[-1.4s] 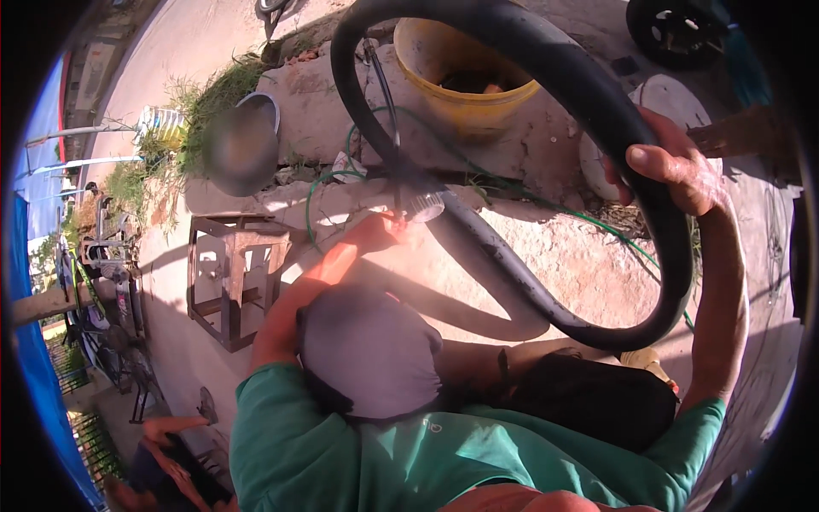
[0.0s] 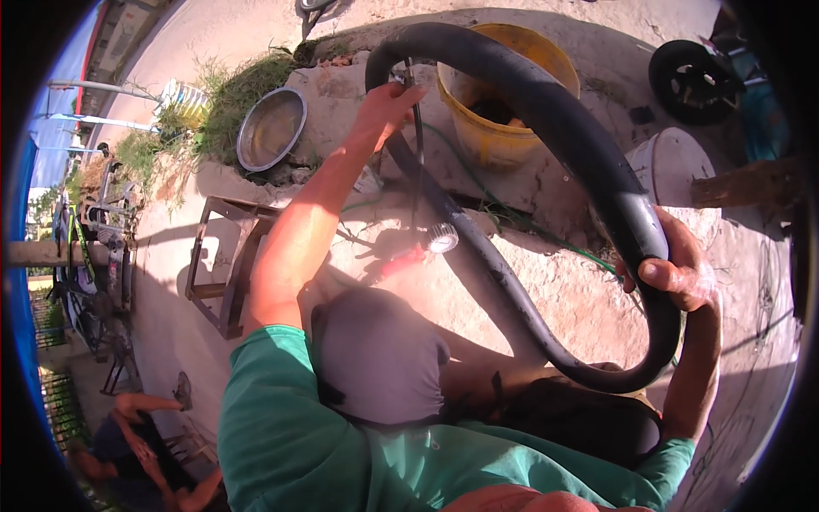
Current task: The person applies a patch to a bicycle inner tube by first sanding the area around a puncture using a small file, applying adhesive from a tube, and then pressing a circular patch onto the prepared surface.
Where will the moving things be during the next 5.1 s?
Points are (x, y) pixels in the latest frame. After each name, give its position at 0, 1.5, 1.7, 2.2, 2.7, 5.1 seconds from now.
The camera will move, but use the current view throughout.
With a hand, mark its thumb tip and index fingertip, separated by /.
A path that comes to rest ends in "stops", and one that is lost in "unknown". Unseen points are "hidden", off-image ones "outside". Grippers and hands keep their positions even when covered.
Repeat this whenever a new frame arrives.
black bicycle inner tube: (550, 105) (590, 94) (608, 130) (623, 154) (619, 109) hidden
red air inflator with gauge and hose: (425, 243) (450, 231) (441, 235) (443, 236) (450, 239) (453, 257)
left hand: (420, 91)/(414, 100) (420, 100)/(419, 113) (389, 104)/(392, 117) (385, 103)/(390, 115) (414, 114)/(416, 126) (420, 145)/(422, 158)
right hand: (655, 267)/(623, 218) (696, 260)/(663, 210) (684, 262)/(661, 197) (675, 284)/(673, 208) (688, 260)/(725, 186) unknown

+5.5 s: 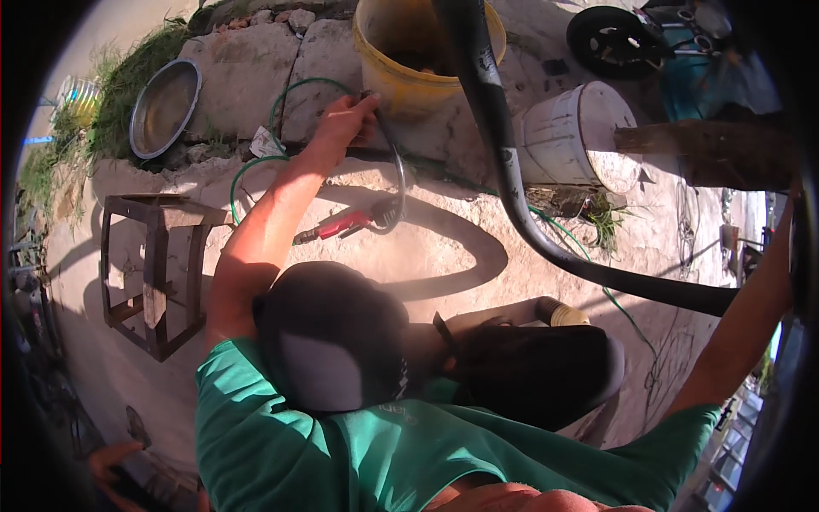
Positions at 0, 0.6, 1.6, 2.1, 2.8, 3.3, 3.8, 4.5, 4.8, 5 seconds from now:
black bicycle inner tube: hidden hidden (676, 28) (681, 485) (418, 411) outside outside (631, 488) (573, 486) (528, 454)
red air inflator with gauge and hose: (377, 218) (351, 212) stops
small round file: hidden hidden (215, 272) (215, 272) (228, 308) (214, 380) hidden hidden hidden hidden
left hand: (379, 97)/(374, 106) (287, 215)/(287, 209) (269, 373)/(296, 367) outside (265, 282)/(257, 283) (246, 313)/(243, 309) outside unknown

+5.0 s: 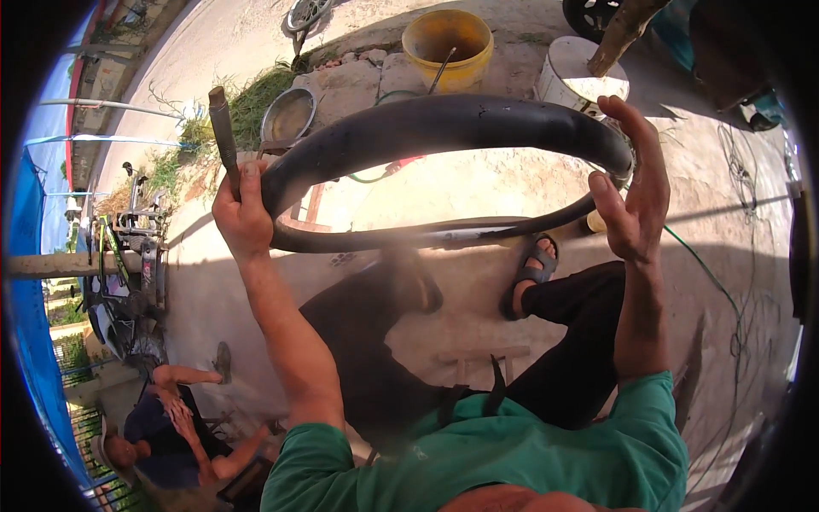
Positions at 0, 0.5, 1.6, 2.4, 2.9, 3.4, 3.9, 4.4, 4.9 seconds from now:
black bicycle inner tube: (442, 123) (428, 153) (445, 141) (462, 118) (434, 143) (426, 157) (448, 141) (487, 232) (500, 244)
small round file: (225, 141) (206, 167) (205, 157) (196, 160) (210, 132) (269, 67) (630, 152) (551, 71) (550, 76)
left hand: (246, 164)/(260, 163) (235, 177)/(247, 173) (231, 170)/(243, 168) (220, 165)/(235, 170) (252, 134)/(260, 125) (313, 74)/(329, 76) (602, 148)/(604, 123) (527, 83)/(514, 64) (523, 83)/(511, 60)
right hand: (598, 179)/(616, 102) (561, 198)/(564, 135) (571, 188)/(570, 127) (561, 200)/(556, 153) (514, 207)/(508, 172) (484, 240)/(461, 184) (467, 182)/(450, 148) (459, 209)/(442, 184) (469, 202)/(449, 175)

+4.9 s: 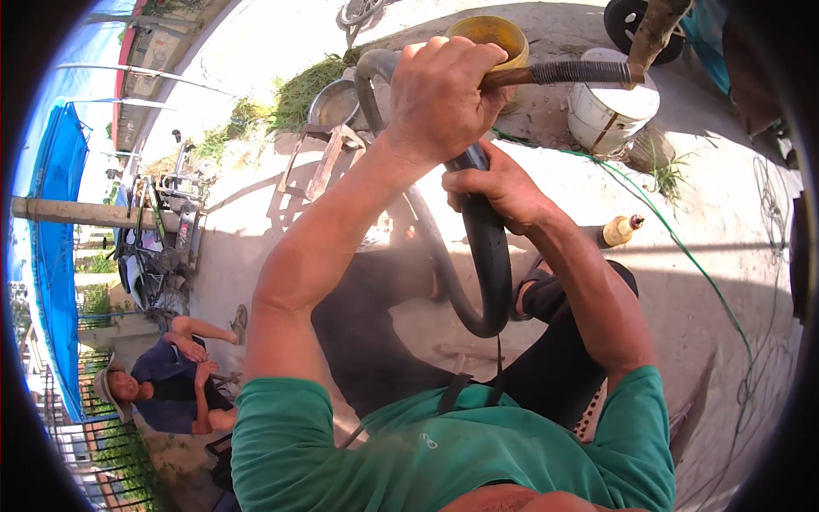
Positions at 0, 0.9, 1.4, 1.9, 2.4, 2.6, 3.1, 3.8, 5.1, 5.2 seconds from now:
black bicycle inner tube: (481, 224) (517, 217) (530, 207) (578, 212) (560, 116) (545, 121) (501, 140) (495, 147) (504, 234) (489, 216)
small round file: (544, 74) (636, 36) (551, 60) (465, 98) (398, 137) (424, 125) (463, 138) (450, 143) (598, 143) (592, 126)
left hand: (502, 78)/(490, 57) (402, 100)/(399, 119) (419, 139)/(408, 139) (411, 219)/(421, 226) (427, 150)/(440, 145) (461, 155)/(473, 145) (482, 189)/(476, 155) (483, 190)/(474, 159) (556, 145)/(566, 118) (541, 118)/(549, 96)
right hand: (451, 180)/(443, 159) (495, 159)/(494, 134) (516, 154)/(513, 115) (630, 157)/(592, 98) (542, 155)/(556, 142) (519, 158)/(534, 142) (518, 165)/(518, 138) (502, 171)/(510, 143) stops

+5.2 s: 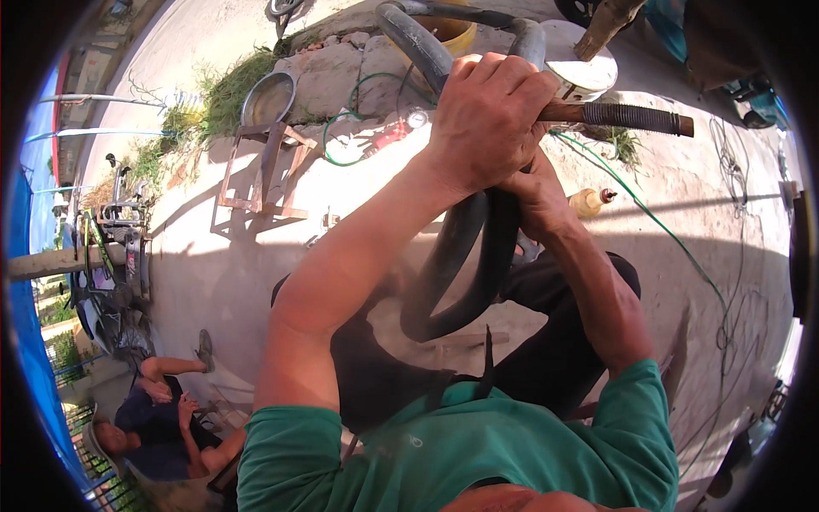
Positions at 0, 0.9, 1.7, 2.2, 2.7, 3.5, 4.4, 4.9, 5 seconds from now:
black bicycle inner tube: (471, 215) (465, 237) (491, 197) (473, 200) (487, 204) (469, 213) (469, 219) (468, 216) (474, 210)
small round file: (595, 115) (436, 61) (439, 154) (435, 179) (422, 180) (462, 183) (450, 180) (457, 175) (458, 168)
left hand: (534, 104)/(548, 80) (535, 65)/(573, 73) (395, 181)/(396, 169) (396, 200)/(390, 180) (384, 204)/(380, 185) (413, 200)/(412, 179) (407, 198)/(402, 178) (414, 196)/(413, 175) (412, 192)/(410, 170)
right hand: (486, 162)/(487, 135) (469, 179)/(463, 140) (503, 183)/(484, 138) (481, 180)/(467, 141) (496, 178)/(479, 140) (478, 189)/(466, 150) stops

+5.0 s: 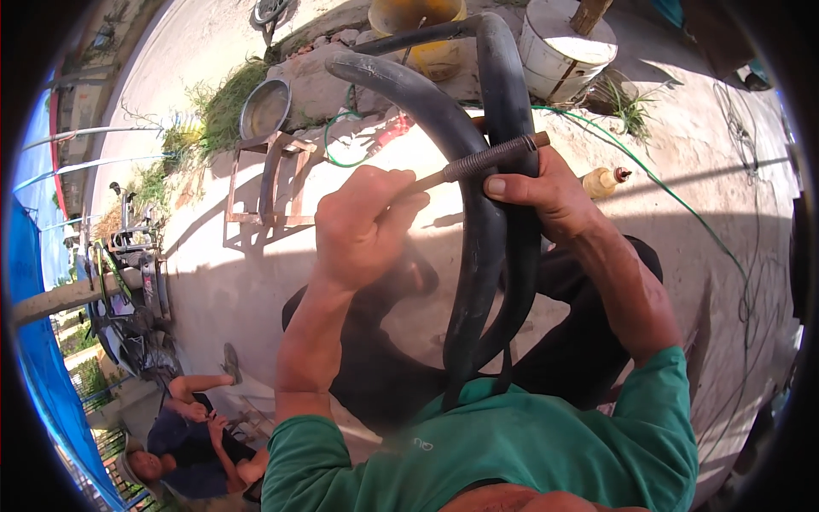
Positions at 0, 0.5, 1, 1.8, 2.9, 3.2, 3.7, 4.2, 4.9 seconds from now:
black bicycle inner tube: (482, 211) (484, 212) (467, 207) (437, 187) (433, 196) (464, 187) (523, 234) (543, 247) (537, 256)
small round file: (461, 169) (459, 172) (396, 97) (365, 86) (374, 90) (391, 89) (445, 190) (507, 168) (483, 199)
left hand: (415, 200)/(409, 178) (414, 203)/(408, 181) (412, 148)/(395, 142) (414, 121)/(410, 128) (422, 118)/(411, 126) (422, 122)/(418, 135) (417, 249)/(412, 203) (458, 232)/(482, 187) (445, 252)/(463, 209)
right hand: (487, 190)/(471, 142) (488, 182)/(474, 130) (471, 190)/(454, 137) (463, 178)/(472, 147) (436, 233)/(420, 172) (450, 212)/(442, 168) (493, 186)/(480, 156) (509, 200)/(493, 176) (501, 210)/(478, 173)

